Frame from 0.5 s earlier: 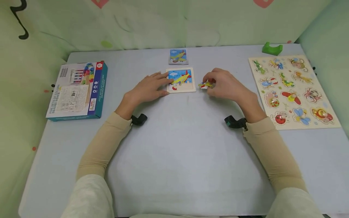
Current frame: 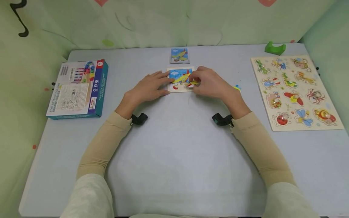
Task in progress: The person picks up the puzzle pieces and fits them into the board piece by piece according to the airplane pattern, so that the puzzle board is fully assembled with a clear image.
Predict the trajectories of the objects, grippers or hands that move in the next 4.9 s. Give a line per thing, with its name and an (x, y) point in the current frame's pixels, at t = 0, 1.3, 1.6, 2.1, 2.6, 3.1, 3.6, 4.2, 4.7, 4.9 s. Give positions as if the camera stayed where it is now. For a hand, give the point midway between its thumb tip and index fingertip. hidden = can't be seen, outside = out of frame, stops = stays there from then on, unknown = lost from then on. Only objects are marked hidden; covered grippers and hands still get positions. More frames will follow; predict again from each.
yellow, red and blue jigsaw piece: (191, 84) (183, 84) stops
yellow and blue corner jigsaw piece: (238, 88) (238, 88) (238, 88) (238, 88) (238, 88) (238, 88) (237, 88) (236, 88) (234, 86) (232, 82)
right hand: (198, 86) (187, 86) (186, 87) (187, 87) (195, 89) (199, 90) (228, 83) (239, 88) (237, 87) (234, 85)

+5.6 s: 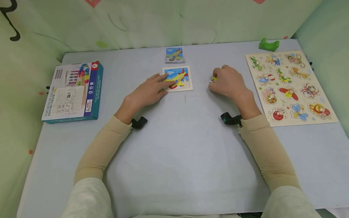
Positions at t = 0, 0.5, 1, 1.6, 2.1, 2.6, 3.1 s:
yellow and blue corner jigsaw piece: (214, 79) (201, 81) (189, 83) (185, 84) stops
right hand: (219, 81) (205, 83) (193, 85) stops

